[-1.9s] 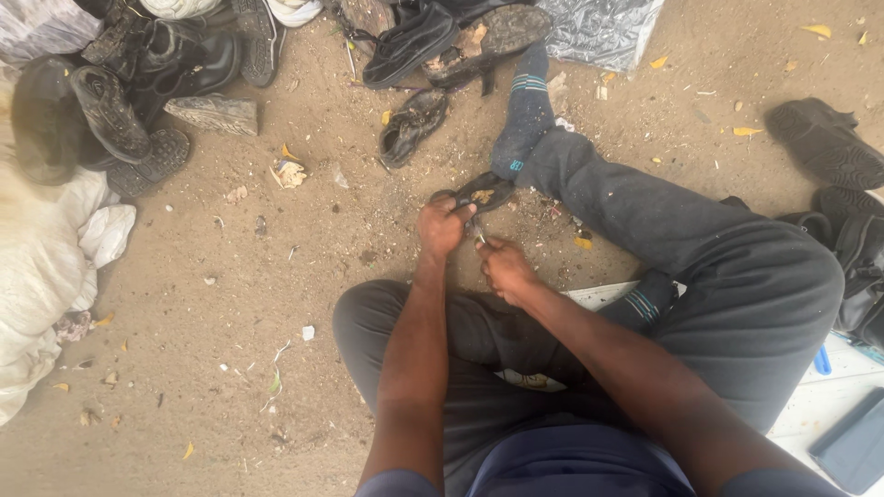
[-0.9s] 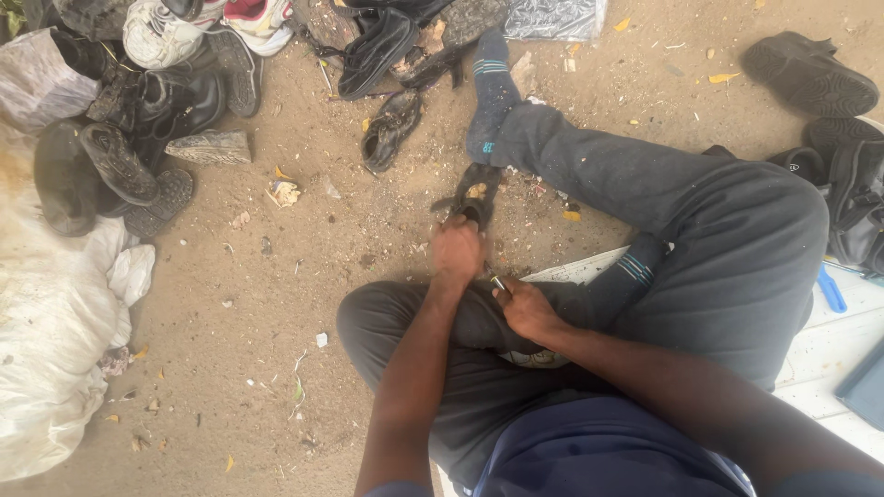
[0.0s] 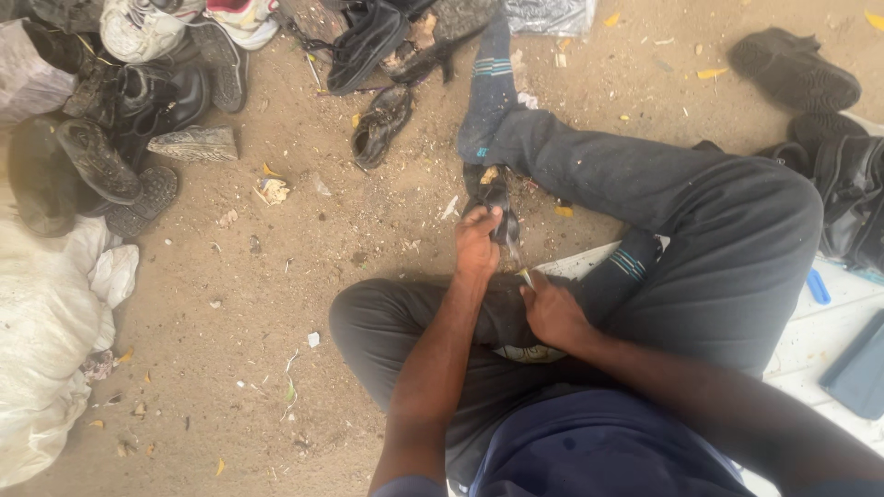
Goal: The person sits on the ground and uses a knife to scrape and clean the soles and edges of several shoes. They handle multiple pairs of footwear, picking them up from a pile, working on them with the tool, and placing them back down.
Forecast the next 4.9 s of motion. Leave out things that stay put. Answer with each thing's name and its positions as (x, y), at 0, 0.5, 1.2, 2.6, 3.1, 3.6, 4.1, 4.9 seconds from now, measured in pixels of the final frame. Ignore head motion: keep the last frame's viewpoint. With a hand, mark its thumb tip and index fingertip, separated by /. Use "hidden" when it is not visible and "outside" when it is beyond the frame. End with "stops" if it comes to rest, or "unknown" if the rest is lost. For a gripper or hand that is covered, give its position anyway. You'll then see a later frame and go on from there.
knife with steel blade: (525, 275) (513, 255) (501, 190) (484, 199) (504, 191) (507, 223) (525, 233) (569, 97)
small black strap shoe: (490, 197) (496, 208) (479, 206) (485, 214) (482, 208) stops
left hand: (498, 210)/(496, 209) (483, 207)/(485, 204) (464, 221)/(458, 223) (470, 231)/(469, 231) (464, 228)/(458, 227) (468, 231)/(467, 198) (478, 207)/(473, 201) (465, 255)/(473, 228)
right hand: (521, 281)/(526, 271) (511, 271)/(512, 274) (496, 232)/(522, 218) (498, 248)/(490, 206) (514, 220)/(515, 219) (523, 251)/(524, 245) (531, 259)/(543, 240) (587, 143)/(594, 132)

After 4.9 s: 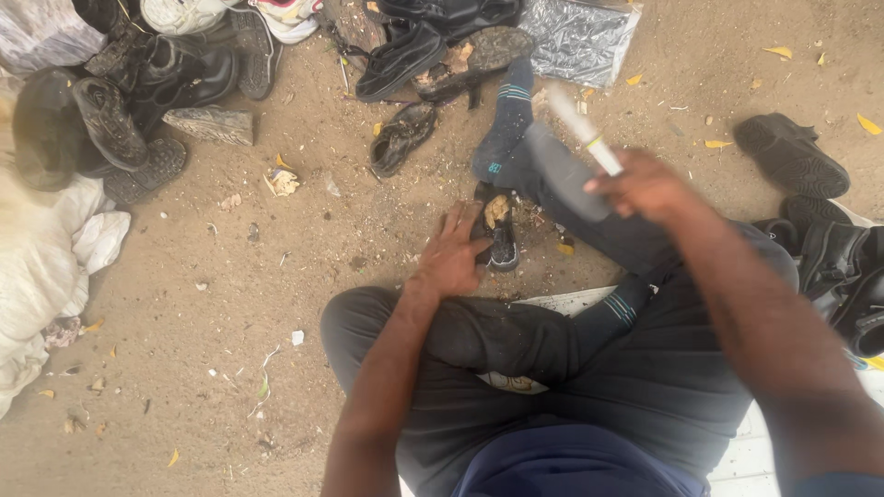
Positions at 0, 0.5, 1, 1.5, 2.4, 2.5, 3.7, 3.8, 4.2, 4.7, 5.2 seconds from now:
knife with steel blade: (590, 138) (606, 197) (551, 220) (525, 217) (498, 212) (494, 208) (513, 253) (514, 252) (516, 245) (520, 246) (514, 237)
small black strap shoe: (496, 228) (485, 236) (475, 185) (476, 188) (482, 196) (482, 195) (483, 212) (484, 213) (487, 209) (496, 213) (494, 207)
left hand: (478, 267)/(488, 244) (512, 250)/(512, 242) (506, 216)/(507, 198) (501, 221)/(507, 204) (484, 198)/(481, 191) (480, 194)/(475, 186) (486, 228)/(478, 227) (488, 230)/(479, 229) (493, 231)/(483, 229) (492, 235)/(491, 233) (494, 225)/(493, 224)
right hand: (602, 180)/(608, 172) (593, 234)/(604, 231) (569, 243)/(568, 246) (540, 234)/(542, 227) (500, 234)/(504, 231) (494, 226)/(497, 227) (518, 270)/(524, 254) (521, 270)/(525, 256) (523, 262)/(523, 245) (524, 260)/(529, 245) (518, 251)/(522, 237)

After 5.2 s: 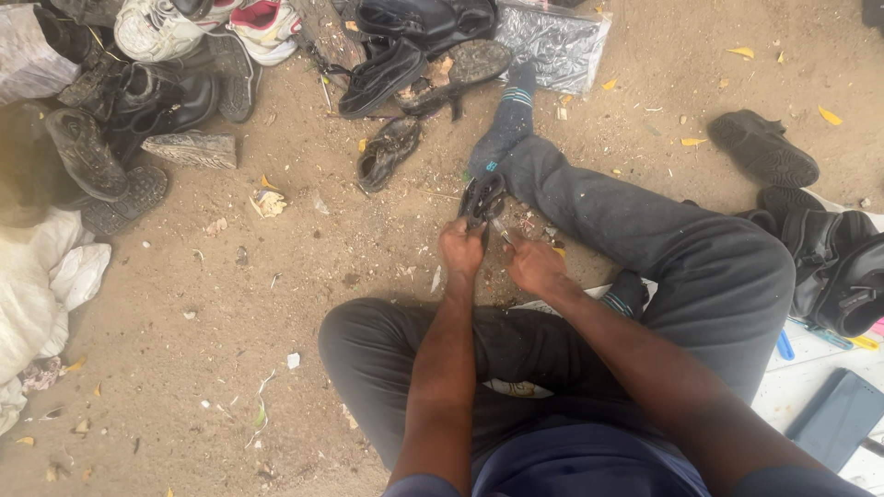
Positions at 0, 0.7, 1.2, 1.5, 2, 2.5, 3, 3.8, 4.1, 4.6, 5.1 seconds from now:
knife with steel blade: (503, 233) (499, 245) (522, 269) (528, 279) (522, 282) (479, 199) (655, 108) (483, 262) (486, 270) (531, 288) (564, 206)
small black strap shoe: (481, 204) (483, 203) (497, 203) (503, 211) (497, 217) (458, 238) (449, 229) (442, 239) (431, 250) (357, 325) (569, 278)
left hand: (481, 223)/(480, 221) (481, 220)/(483, 215) (497, 218)/(498, 211) (492, 217)/(498, 211) (469, 221)/(477, 220) (479, 250)/(452, 222) (480, 237)/(473, 246) (470, 246)/(461, 257) (457, 254)/(458, 260) (406, 299)/(403, 295) (538, 343)/(526, 325)
right hand: (508, 247)/(510, 233) (509, 263)/(508, 256) (521, 288)/(525, 283) (524, 296)/(531, 288) (517, 304)/(525, 294) (471, 233)/(500, 216) (668, 148)/(655, 138) (497, 267)/(493, 262) (506, 286)/(501, 282) (545, 319)/(535, 300) (563, 260)/(559, 223)

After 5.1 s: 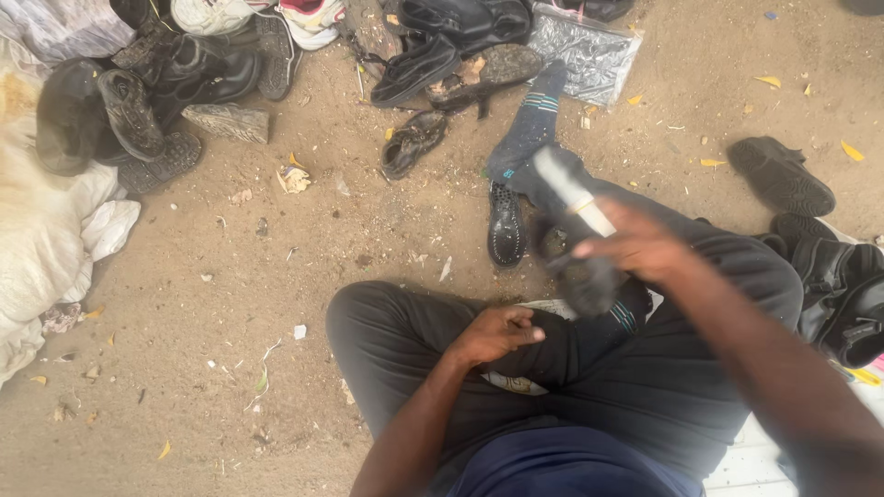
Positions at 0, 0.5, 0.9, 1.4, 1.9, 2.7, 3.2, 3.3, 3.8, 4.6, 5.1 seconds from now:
knife with steel blade: (577, 197) (642, 187) (570, 198) (561, 204) (542, 237) (502, 224) (497, 228) (494, 230) (498, 233) (501, 239) (502, 244)
black shoe sole: (506, 225) (503, 214) outside hidden hidden hidden hidden hidden hidden hidden hidden
worn dusty black shoe: (413, 144) (413, 144) (413, 144) (449, 182) (487, 193) (483, 191) (488, 197) (487, 200) (493, 201) (497, 199) (507, 196)
left hand: (539, 329)/(529, 312) (489, 233)/(494, 236) (266, 128)/(248, 122) (440, 206)/(421, 201) (479, 217)/(467, 209) (477, 218)/(475, 217) (479, 221)/(477, 215) (480, 221)/(478, 215) (490, 223)/(486, 218) (498, 216)/(498, 214) (506, 207)/(504, 210)
right hand: (572, 251)/(571, 215) (624, 214)/(641, 207) (570, 235)/(580, 212) (562, 238)/(572, 214) (549, 264)/(553, 239) (526, 252)/(521, 236) (504, 243)/(505, 229) (500, 240)/(499, 230) (502, 241)/(502, 244) (494, 251)/(495, 248) (495, 254)/(501, 245)

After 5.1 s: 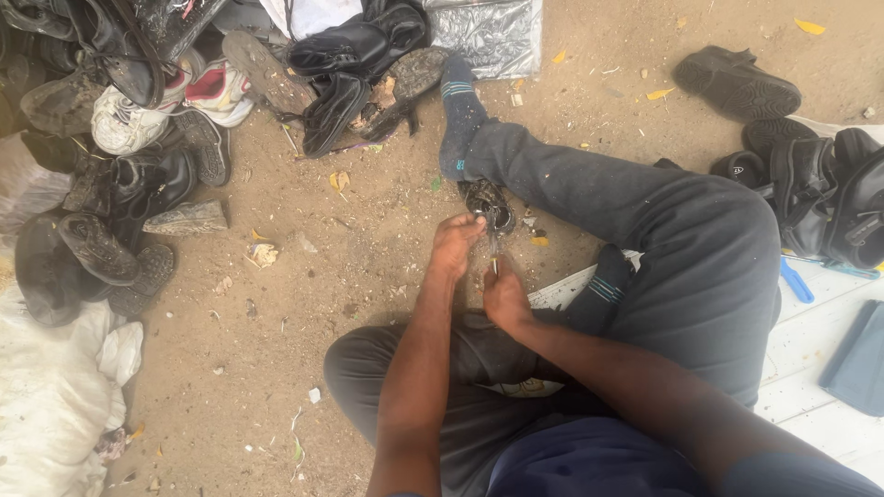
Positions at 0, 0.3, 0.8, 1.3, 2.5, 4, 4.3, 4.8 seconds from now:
knife with steel blade: (495, 257) (497, 268) (505, 247) (490, 247) (480, 279) (489, 251) (483, 257) (488, 270)
worn dusty black shoe: (486, 206) (486, 208) (451, 238) (452, 234) (456, 214) (445, 226) stops
left hand: (486, 220)/(484, 223) (475, 236)/(486, 230) (488, 233)/(487, 235) (479, 220)/(478, 222) (469, 206)/(466, 204) (447, 216)/(429, 212) (452, 215)/(432, 211) (453, 219)/(436, 215)
right hand: (489, 270)/(495, 257) (492, 280)/(489, 280) (511, 254)/(513, 241) (500, 267)/(509, 262) (486, 291)/(491, 290) (503, 259)/(497, 247) (497, 272)/(495, 258) (499, 279)/(502, 269)

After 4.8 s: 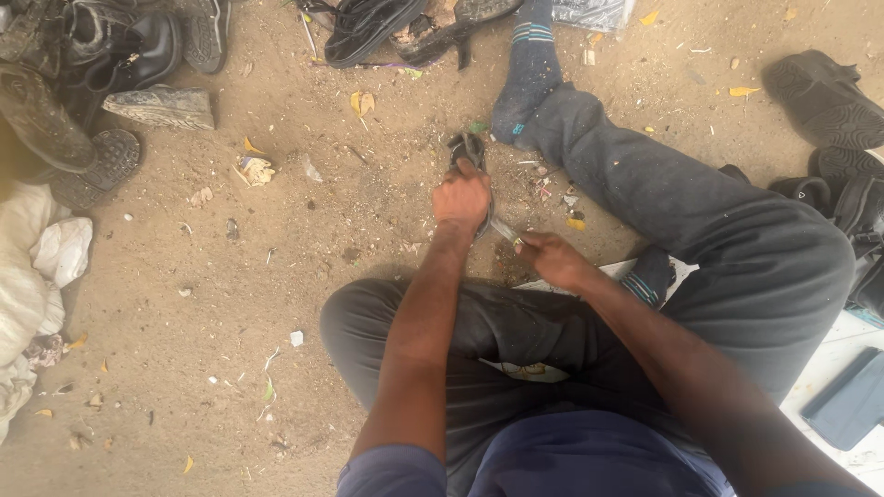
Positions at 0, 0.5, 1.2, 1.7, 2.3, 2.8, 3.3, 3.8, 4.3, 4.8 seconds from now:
knife with steel blade: (507, 233) (510, 249) (505, 245) (525, 232) (528, 228) (529, 220) (534, 241) (506, 243) (503, 242) (497, 243)
worn dusty black shoe: (470, 173) (478, 177) (470, 164) (467, 171) (471, 164) (479, 173) (484, 179) (484, 181) (481, 186) (469, 192)
left hand: (476, 171)/(457, 162) (484, 179)/(462, 169) (482, 172)/(460, 164) (492, 178)/(449, 162) (492, 183)/(469, 139) (493, 180)/(474, 141) (485, 178)/(467, 140) (481, 177)/(463, 139) (458, 184)/(444, 147) (456, 187)/(442, 176)
right hand: (518, 246)/(519, 235) (516, 263)/(517, 253) (519, 264)/(517, 266) (549, 258)/(552, 246) (539, 244)/(539, 227) (544, 241)/(544, 230) (543, 259)/(548, 236) (511, 261)/(513, 244) (503, 258)/(509, 238) (501, 266)/(509, 243)

